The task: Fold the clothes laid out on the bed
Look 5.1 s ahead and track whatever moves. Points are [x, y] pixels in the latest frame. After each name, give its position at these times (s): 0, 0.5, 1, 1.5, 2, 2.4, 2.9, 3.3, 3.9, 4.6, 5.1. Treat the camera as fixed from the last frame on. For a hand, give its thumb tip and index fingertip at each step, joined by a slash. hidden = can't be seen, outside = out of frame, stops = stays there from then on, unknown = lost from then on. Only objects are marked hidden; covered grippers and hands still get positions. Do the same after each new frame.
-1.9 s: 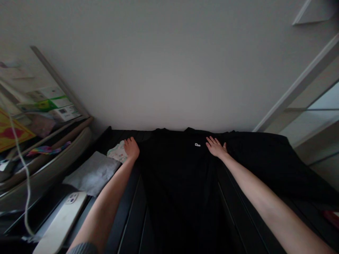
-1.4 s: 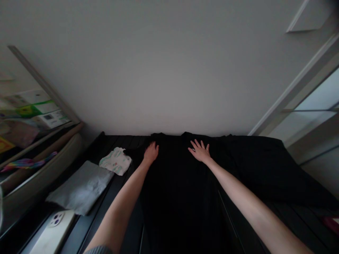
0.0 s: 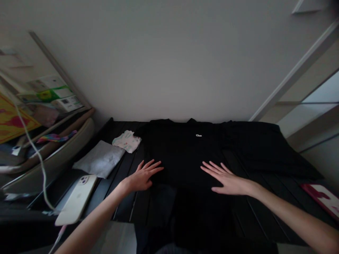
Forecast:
black T-shirt with small white logo: [183, 168] [185, 185] [191, 203] [193, 208] [196, 218] [195, 196] [200, 190] [211, 187] [205, 179] [210, 190] [213, 195]
left hand: [148, 181]/[164, 169] [142, 222]/[159, 201] [129, 239]/[147, 232] [158, 232]/[166, 230] [149, 201]/[152, 195] [147, 142]/[145, 139] [155, 127]/[153, 124] [184, 130]/[185, 121] [184, 148]/[184, 141] [181, 151]/[181, 146] [181, 150]/[180, 145]
right hand: [214, 188]/[202, 168] [239, 209]/[221, 181] [259, 201]/[249, 183] [214, 217]/[205, 199] outside/[152, 252] outside outside outside [207, 213]/[196, 200] [178, 249]/[170, 223] outside/[203, 247]

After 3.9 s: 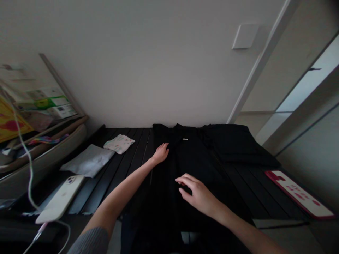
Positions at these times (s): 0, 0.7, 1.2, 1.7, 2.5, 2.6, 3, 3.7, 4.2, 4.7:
black T-shirt with small white logo: [188, 175] [188, 180] [189, 182] [189, 180] [186, 173] [185, 173] [170, 174] [173, 179] [169, 179] [170, 194]
left hand: [168, 148]/[169, 142] [166, 150]/[166, 147] [166, 150]/[166, 146] [184, 167]/[183, 156] [175, 174]/[171, 157] [175, 173]/[171, 158] [174, 172]/[170, 158] [169, 173]/[169, 164] [140, 226]/[154, 212] [148, 245]/[164, 245]
right hand: [180, 192]/[172, 184] [157, 235]/[151, 211] [185, 224]/[173, 217] [198, 160]/[197, 161] [198, 130]/[202, 130] [190, 125]/[193, 123] [158, 141]/[161, 135] [203, 210]/[206, 209] [208, 223]/[181, 212] [197, 248]/[194, 253]

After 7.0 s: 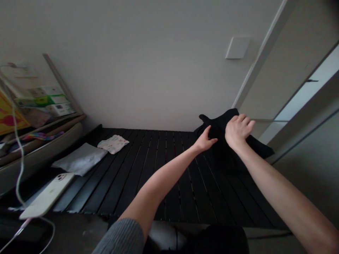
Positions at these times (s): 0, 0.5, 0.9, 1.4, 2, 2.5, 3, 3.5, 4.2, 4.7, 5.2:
black T-shirt with small white logo: [225, 135] [228, 152] stops
white patterned baby shirt: [113, 144] [113, 144] [114, 143] [168, 164] [172, 176] [168, 172] [165, 176] [163, 197] [170, 181] [169, 167] [163, 165]
left hand: [214, 141]/[209, 127] [155, 153]/[155, 147] [118, 148]/[119, 147] [153, 147]/[155, 147] [166, 161]/[166, 162] [165, 165]/[170, 160] [176, 191]/[169, 180] [169, 166]/[174, 161] [173, 160]/[175, 155] [145, 155]/[148, 147] [157, 166]/[160, 168]
right hand: [233, 123]/[233, 118] [181, 158]/[182, 152] [182, 158]/[183, 152] [176, 159]/[176, 155] [184, 156]/[182, 150] [183, 181]/[185, 176] [186, 158]/[184, 157] [174, 175]/[173, 172] [189, 158]/[185, 152] [187, 164]/[182, 155] [172, 173]/[163, 168]

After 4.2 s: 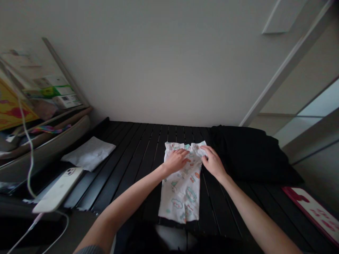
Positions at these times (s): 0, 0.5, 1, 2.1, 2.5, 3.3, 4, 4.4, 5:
white patterned baby shirt: [182, 180] [179, 164] [175, 164] [184, 179] [185, 178] [193, 178] [185, 180] [182, 181] [179, 192]
left hand: [186, 159]/[187, 153] [154, 151]/[157, 142] [169, 166]/[171, 167] [149, 149]/[149, 141] [148, 141]/[148, 141] [183, 163]/[180, 151] [175, 155]/[176, 147] [178, 159]/[179, 152] [168, 240]/[183, 212]
right hand: [204, 157]/[199, 150] [201, 163]/[194, 152] [185, 174]/[175, 167] [147, 202]/[141, 194] [164, 198]/[159, 196] [208, 153]/[213, 153] [184, 162]/[182, 155] [199, 193]/[199, 191] [204, 230]/[184, 210]

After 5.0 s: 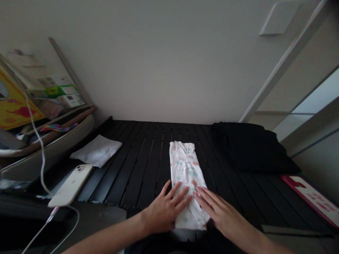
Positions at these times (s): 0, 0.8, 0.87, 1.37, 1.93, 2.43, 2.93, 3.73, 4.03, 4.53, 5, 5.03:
white patterned baby shirt: [187, 183] [184, 168] [185, 169] [190, 167] [253, 142] [257, 144] stops
small gray buttoned shirt: [97, 151] [97, 151] [97, 151] [97, 151] [97, 151] [97, 151] [98, 150] [181, 172] [179, 168] [194, 163] [192, 176] [193, 178]
left hand: [181, 225]/[194, 200] [181, 171]/[181, 159] [178, 168]/[177, 159] [184, 167]/[184, 167] [247, 151]/[235, 133] [153, 146]/[149, 141] [119, 147]/[117, 147] [179, 160]/[179, 157] [179, 196]/[182, 184] [156, 149]/[160, 145] [164, 151]/[163, 153] [165, 153]/[164, 154]
right hand: [214, 216]/[194, 198] [193, 172]/[191, 161] [195, 171]/[195, 161] [201, 161]/[201, 162] [269, 133]/[276, 127] [201, 160]/[201, 151] [202, 160]/[201, 151] [204, 160]/[199, 152] [203, 176]/[196, 174] [212, 146]/[205, 142] [216, 161]/[216, 161] [217, 163]/[218, 163]

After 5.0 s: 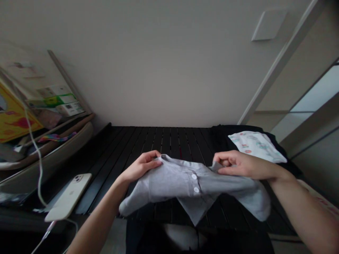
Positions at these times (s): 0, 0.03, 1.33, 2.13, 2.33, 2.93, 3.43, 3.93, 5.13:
small gray buttoned shirt: [191, 186] [192, 188] [183, 162] [185, 159] [187, 159] [187, 162] [184, 161] [179, 161] [177, 186]
left hand: [162, 160]/[162, 161] [163, 162]/[163, 163] [154, 152]/[154, 147] [151, 134]/[149, 130] [171, 141]/[168, 133] [174, 152]/[175, 144] [212, 181]/[225, 179] [204, 184]/[202, 182] [170, 233]/[183, 226]
right hand: [215, 169]/[215, 168] [216, 171]/[217, 171] [169, 206]/[166, 178] [182, 186]/[174, 177] [189, 190]/[181, 172] [177, 191]/[171, 181] [201, 147]/[199, 142] [182, 135]/[176, 132] [208, 230]/[195, 231]

